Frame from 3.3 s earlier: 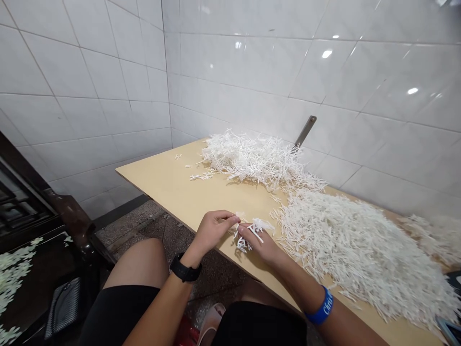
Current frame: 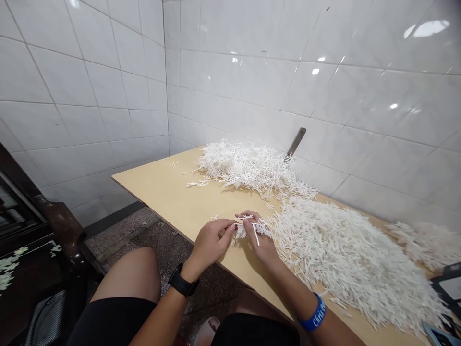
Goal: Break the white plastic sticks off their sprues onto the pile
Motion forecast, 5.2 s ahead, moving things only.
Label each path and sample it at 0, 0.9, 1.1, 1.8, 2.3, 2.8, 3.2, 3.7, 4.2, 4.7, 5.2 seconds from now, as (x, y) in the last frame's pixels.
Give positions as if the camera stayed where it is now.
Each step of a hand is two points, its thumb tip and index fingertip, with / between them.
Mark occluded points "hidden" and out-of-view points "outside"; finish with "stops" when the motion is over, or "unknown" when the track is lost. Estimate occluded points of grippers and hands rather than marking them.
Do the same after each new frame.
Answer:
small bunch of white plastic sprues: (249, 227) (268, 219) (257, 223) (258, 222) (256, 222) (248, 233) (252, 223) (249, 225) (246, 228) stops
left hand: (237, 226)/(242, 226) (238, 233)/(240, 242) (238, 230)/(243, 220) (239, 232)/(234, 249) (234, 225)/(239, 213) (232, 226)/(236, 228) (236, 229)/(236, 218) (235, 230)/(227, 232) (232, 228)/(231, 232) (229, 224)/(232, 222) (232, 224)/(237, 217)
right hand: (247, 219)/(240, 219) (265, 210)/(253, 216) (254, 215)/(245, 218) (257, 213)/(252, 221) (253, 218)/(248, 228) (248, 230)/(237, 219) (246, 224)/(242, 224) (244, 226)/(240, 225) (240, 230)/(231, 230) (243, 222)/(237, 225) (242, 221)/(241, 232)

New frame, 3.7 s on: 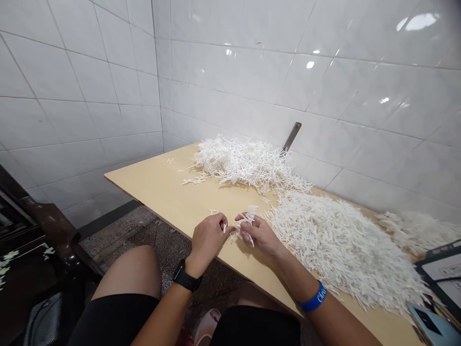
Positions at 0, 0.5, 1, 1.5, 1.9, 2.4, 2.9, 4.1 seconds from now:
small bunch of white plastic sprues: (246, 222) (243, 225) (245, 224) (246, 227) (237, 231) (237, 226) (250, 221) (246, 224)
left hand: (232, 228)/(225, 229) (229, 226)/(229, 230) (227, 222)/(229, 219) (230, 222)/(234, 214) (238, 233)/(240, 222) (231, 223)/(226, 230) (227, 219)/(228, 220) (237, 230)/(236, 237)
right hand: (242, 223)/(237, 222) (237, 227)/(229, 227) (240, 220)/(234, 223) (239, 219)/(238, 230) (228, 235)/(237, 248) (238, 222)/(240, 240) (251, 210)/(251, 228) (251, 212)/(251, 230)

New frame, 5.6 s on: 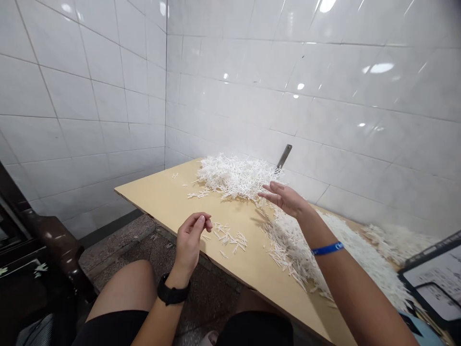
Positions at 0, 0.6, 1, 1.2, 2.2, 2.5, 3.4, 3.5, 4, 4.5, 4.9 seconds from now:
tangled clump of white plastic sprues: hidden hidden hidden hidden (211, 170) (206, 168) (248, 112) (254, 88) (217, 94) (198, 207) (203, 204)
handful of loose white plastic sticks: (230, 237) (259, 239) hidden hidden hidden hidden hidden hidden hidden hidden hidden
left hand: (205, 222)/(210, 221) (175, 220)/(180, 219) (184, 225)/(188, 222) (188, 234)/(194, 227) (186, 238)/(194, 231) (186, 239)/(194, 230) (186, 238)/(194, 230) (186, 238)/(194, 230) (186, 236)/(193, 230) (180, 235)/(188, 228) (218, 232)/(224, 220)
right hand: (264, 194)/(265, 188) (239, 231)/(237, 220) (247, 230)/(247, 214) (207, 217)/(204, 207) (219, 169)/(220, 164) (211, 158)/(211, 158) (256, 65)/(264, 84) (260, 56)/(266, 75) (227, 58)/(228, 66) (217, 204)/(217, 206) (234, 234)/(230, 235)

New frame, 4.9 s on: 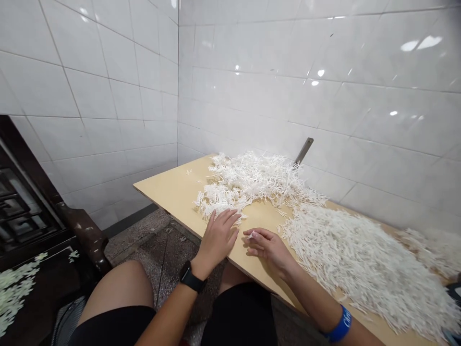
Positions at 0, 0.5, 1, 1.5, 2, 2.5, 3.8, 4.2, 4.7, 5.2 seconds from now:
tangled clump of white plastic sprues: (218, 200) (221, 205) (223, 208) (224, 203) (230, 210) (231, 211) (230, 211) (228, 213) (223, 213) (227, 206)
left hand: (235, 229)/(241, 217) (232, 227)/(233, 216) (233, 226)/(232, 232) (236, 218)/(234, 221) (241, 227)/(243, 227) (243, 227)/(242, 226) (250, 240)/(252, 229) (245, 234)/(254, 222) (247, 227)/(249, 228) (242, 217)/(241, 222)
right hand: (252, 232)/(247, 233) (284, 234)/(280, 228) (243, 226)/(243, 219) (246, 226)/(236, 224) (251, 227)/(247, 222) (243, 238)/(240, 232) (247, 237)/(244, 240) (245, 238)/(250, 244) (241, 235)/(247, 248) (241, 233)/(247, 245)

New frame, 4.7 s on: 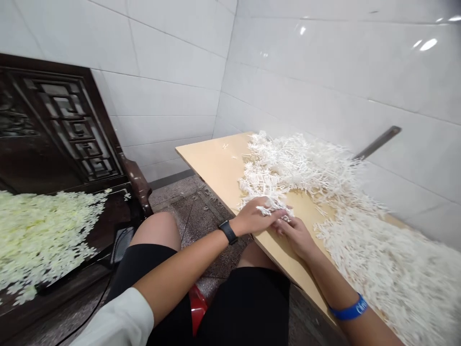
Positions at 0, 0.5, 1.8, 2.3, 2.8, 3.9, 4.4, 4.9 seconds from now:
tangled clump of white plastic sprues: (263, 190) (267, 185) hidden (269, 182) (271, 186) stops
left hand: (286, 213)/(285, 214) (280, 201)/(276, 205) unknown
right hand: (276, 218)/(278, 232) (278, 216)/(280, 230) (287, 216)/(281, 210) (281, 230)/(292, 246) (319, 222)/(314, 217) (289, 208)/(286, 205) (293, 204)/(285, 202) (290, 210)/(297, 220)

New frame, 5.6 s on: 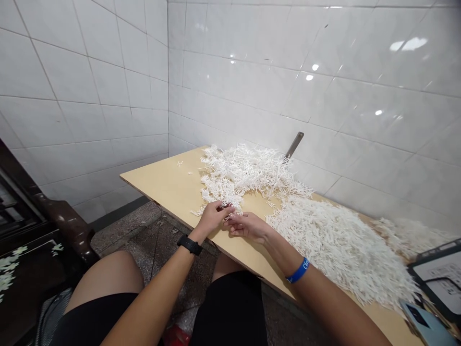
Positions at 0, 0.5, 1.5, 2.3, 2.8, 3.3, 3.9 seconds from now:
left hand: (235, 208)/(227, 215) (236, 209)/(229, 214) (233, 208)/(224, 214) (241, 222)/(244, 206) (225, 198)/(224, 209) (227, 198)/(227, 213) (228, 200)/(227, 215)
right hand: (231, 215)/(228, 222) (239, 209)/(232, 214) (225, 217)/(224, 216) (232, 224)/(239, 223) (217, 238)/(227, 238) (266, 222)/(258, 216) (224, 228)/(233, 217)

